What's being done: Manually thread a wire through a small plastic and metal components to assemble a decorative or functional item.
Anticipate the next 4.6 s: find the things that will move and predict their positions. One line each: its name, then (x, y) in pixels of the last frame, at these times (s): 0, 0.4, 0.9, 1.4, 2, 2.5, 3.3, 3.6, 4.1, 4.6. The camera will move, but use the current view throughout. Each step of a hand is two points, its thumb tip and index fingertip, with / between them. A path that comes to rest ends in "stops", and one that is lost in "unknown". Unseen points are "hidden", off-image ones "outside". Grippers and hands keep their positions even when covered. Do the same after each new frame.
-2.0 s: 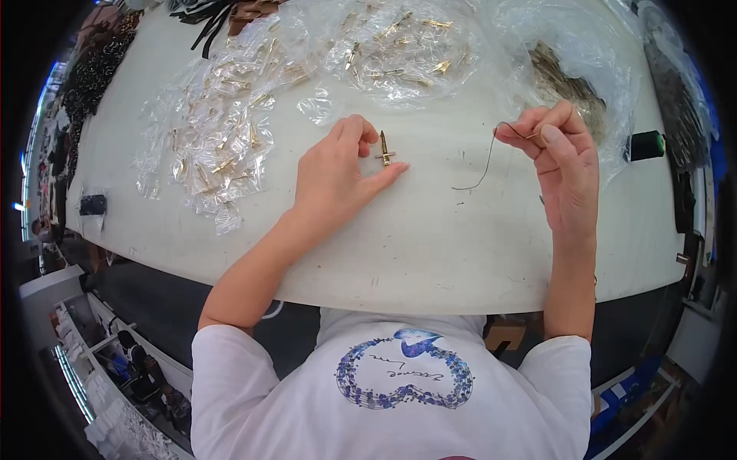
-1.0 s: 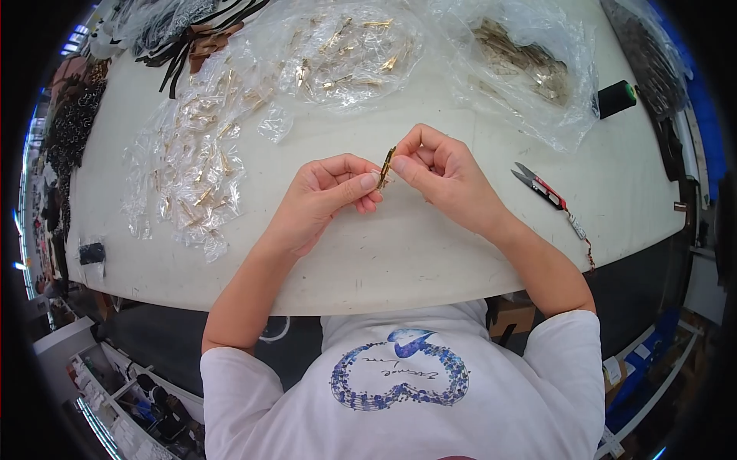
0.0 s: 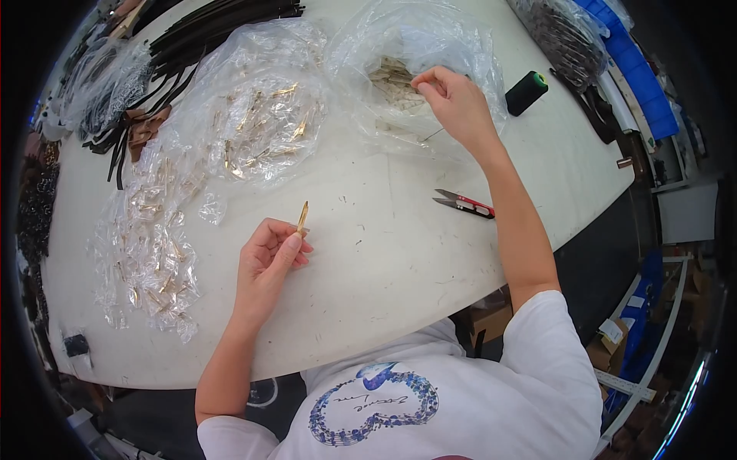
gold metal ornament with white bar: (302, 222) (307, 228) (308, 223) (295, 219) (315, 232) (325, 248) (315, 234) (315, 232) (290, 223) (294, 230)
needle with black thread: (433, 135) (430, 159) (422, 205) hidden hidden hidden (414, 202) (413, 202) (334, 183) (314, 237)
clear triangular plastic piece: hidden hidden (317, 230) (306, 210) (310, 221) (324, 233) (314, 222) (313, 221) (292, 206) (297, 214)
left hand: (298, 238)/(300, 236) (299, 246)/(301, 244) (298, 246)/(304, 241) (286, 236)/(295, 238) (309, 248)/(308, 234) (315, 260)/(317, 242) (310, 247)/(310, 234) (307, 242)/(305, 231) (279, 234)/(281, 229) (282, 241)/(281, 236)
right hand: (420, 89)/(423, 86) (420, 103)/(429, 98) (328, 238)/(339, 238) (322, 197)/(323, 207) (327, 217)/(329, 218) (332, 223)/(342, 225) (323, 217)/(323, 220) (323, 216)/(323, 219) (345, 194)/(324, 189) (324, 236)/(310, 229)

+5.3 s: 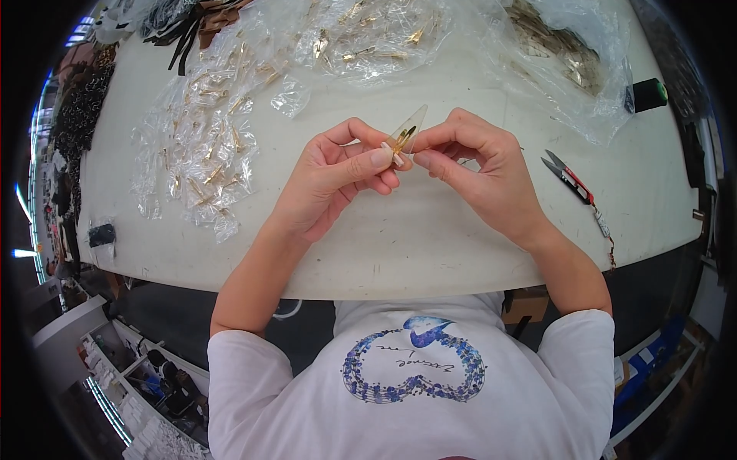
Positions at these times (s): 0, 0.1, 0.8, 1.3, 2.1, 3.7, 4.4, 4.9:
gold metal ornament with white bar: (401, 141) (401, 141) (409, 153) (417, 162) (411, 170) (385, 127) (398, 136) (397, 137)
needle with black thread: (410, 155) (411, 155) (419, 161) (450, 167) (444, 166) (393, 171) (398, 180) (403, 159)
clear triangular plastic piece: (410, 125) (411, 125) (420, 133) (428, 161) (416, 178) (395, 111) (408, 121) (407, 121)
left hand: (381, 151)/(381, 146) (382, 152)/(382, 147) (395, 160)/(390, 153) (410, 172)/(407, 160) (409, 170)/(405, 165) (370, 139)/(367, 126) (382, 149)/(381, 134) (386, 151)/(384, 136)
right hand: (426, 157)/(411, 149) (427, 156)/(412, 149) (427, 160)/(415, 152) (428, 173)/(416, 154) (421, 162)/(414, 161) (420, 166)/(414, 151) (413, 166)/(419, 152) (433, 138)/(430, 119)

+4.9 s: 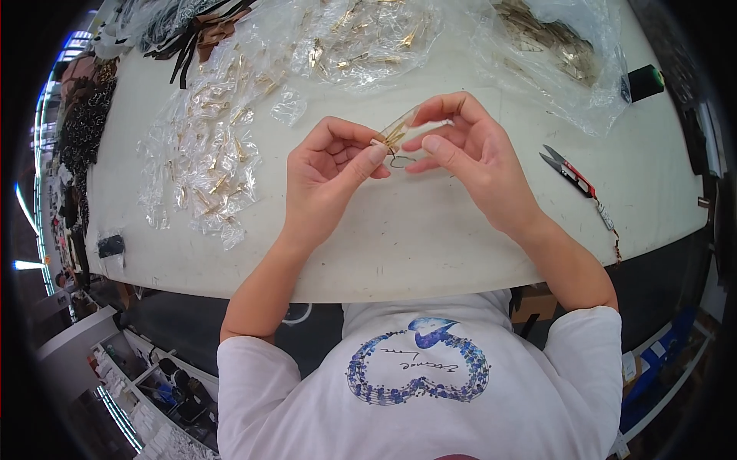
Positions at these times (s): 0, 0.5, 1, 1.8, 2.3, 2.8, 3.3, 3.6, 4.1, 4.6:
gold metal ornament with white bar: (390, 140) (391, 157) (360, 148) (338, 199) (331, 197) (334, 202) (366, 183) (385, 200) (359, 174) (359, 184)
needle with black thread: (397, 162) (402, 177) (467, 91) (382, 215) (361, 216) (360, 221) (384, 187) (399, 199) (385, 180) (386, 193)
clear triangular plastic piece: (400, 124) (400, 136) (366, 125) (340, 184) (326, 175) (333, 184) (375, 173) (395, 186) (367, 147) (366, 156)
left hand: (380, 155)/(378, 140) (372, 157)/(379, 152) (347, 158)/(355, 147) (323, 207)/(331, 187) (326, 206)/(326, 186) (327, 211)/(329, 189) (353, 188)/(343, 174) (367, 203)/(365, 192) (344, 174)/(348, 171) (340, 178)/(361, 177)
right hand: (425, 140)/(422, 121) (422, 151)/(420, 143) (581, 60)/(561, 48) (402, 200)/(380, 198) (382, 227)/(373, 185) (374, 231)/(380, 201) (387, 196)/(370, 167) (398, 183)/(379, 169) (416, 139)/(394, 130) (395, 184)/(394, 172)

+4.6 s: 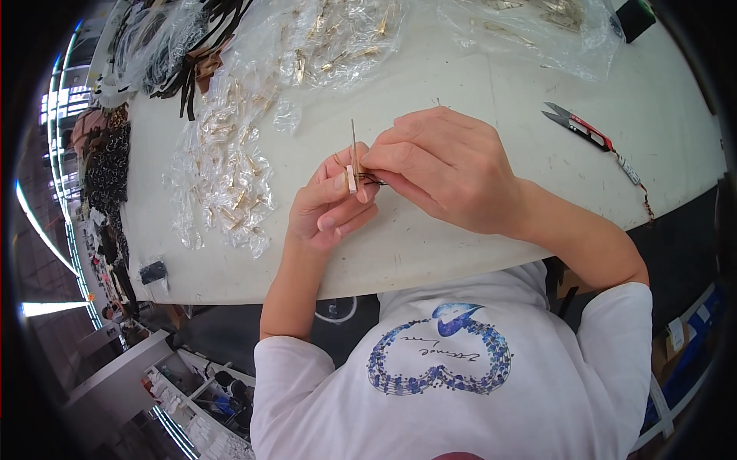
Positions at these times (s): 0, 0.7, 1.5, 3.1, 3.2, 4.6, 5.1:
gold metal ornament with white bar: (354, 177) (340, 176) (339, 135) (381, 161) (382, 162) (397, 171) (391, 169)
needle with black thread: (375, 181) (372, 151) (424, 80) (406, 159) (407, 159) (415, 169) (381, 154)
clear triangular plastic piece: (355, 149) (336, 151) (337, 117) (386, 144) (389, 143) (408, 155) (407, 159)
left hand: (333, 174)/(355, 170) (323, 175)/(336, 169) (327, 147)/(328, 143) (368, 169)/(362, 160) (369, 169)/(364, 161) (382, 178)/(374, 167) (379, 180)/(374, 168)
right hand: (385, 170)/(378, 159) (412, 142)/(414, 136) (536, 13)/(526, 20) (412, 137)/(395, 128) (411, 138)/(395, 129) (424, 152)/(402, 152) (406, 145)/(388, 135)

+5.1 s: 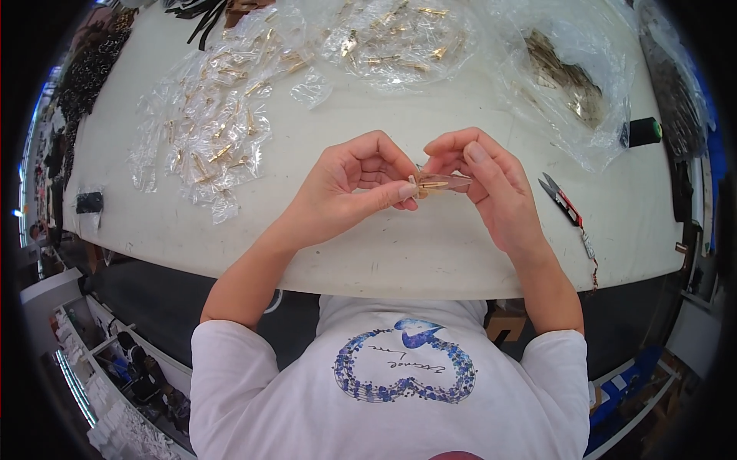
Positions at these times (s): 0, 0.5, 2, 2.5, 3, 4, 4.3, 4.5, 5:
gold metal ornament with white bar: (426, 185) (424, 177) (423, 161) (427, 171) (430, 165) (412, 169) (410, 171) (388, 152) (404, 136)
needle with black thread: (424, 168) (433, 185) (429, 198) (430, 199) (434, 184) (416, 199) (416, 200) (456, 116) (496, 157)
clear triangular plastic piece: (444, 182) (437, 173) (439, 150) (442, 163) (442, 151) (424, 156) (422, 153) (398, 135) (417, 126)
left hand: (411, 190)/(409, 177) (425, 183)/(423, 173) (403, 168)/(395, 151) (406, 175)/(408, 158) (412, 171)/(408, 152) (399, 163)/(403, 153) (399, 168)/(402, 153) (373, 155)/(382, 135) (391, 140)/(391, 129)
right hand: (450, 170)/(439, 154) (456, 190)/(455, 189) (443, 201)/(451, 161) (443, 191)/(448, 157) (462, 169)/(467, 133) (460, 166)/(463, 158) (456, 178)/(456, 177) (517, 124)/(510, 126) (595, 143)/(577, 137)

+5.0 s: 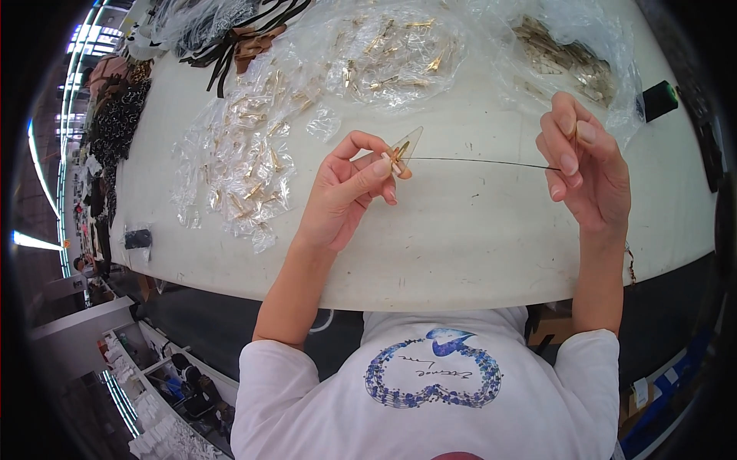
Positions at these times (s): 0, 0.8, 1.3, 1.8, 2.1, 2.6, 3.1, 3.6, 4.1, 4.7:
gold metal ornament with white bar: (396, 156) (430, 184) (414, 169) (416, 174) (414, 178) (414, 175) (419, 180) (428, 187) (431, 180) (390, 150)
needle with black thread: (481, 161) (436, 173) (457, 133) (472, 167) (457, 170) (444, 201) (448, 196) (452, 191) (429, 176) (411, 170)
clear triangular plastic piece: (407, 144) (437, 176) (427, 156) (429, 162) (428, 166) (426, 163) (431, 167) (437, 176) (437, 172) (399, 135)
left hand: (383, 163)/(384, 152) (417, 189)/(419, 174) (403, 176)/(404, 170) (401, 180)/(406, 178) (400, 181)/(402, 178) (397, 181)/(402, 175) (403, 185)/(407, 179) (415, 188)/(414, 181) (419, 185)/(418, 182) (378, 159)/(378, 148)
right hand: (586, 120)/(564, 120) (461, 172)/(446, 166) (505, 126)/(490, 117) (528, 115)/(518, 116) (503, 131)/(494, 128) (451, 179)/(440, 171) unknown

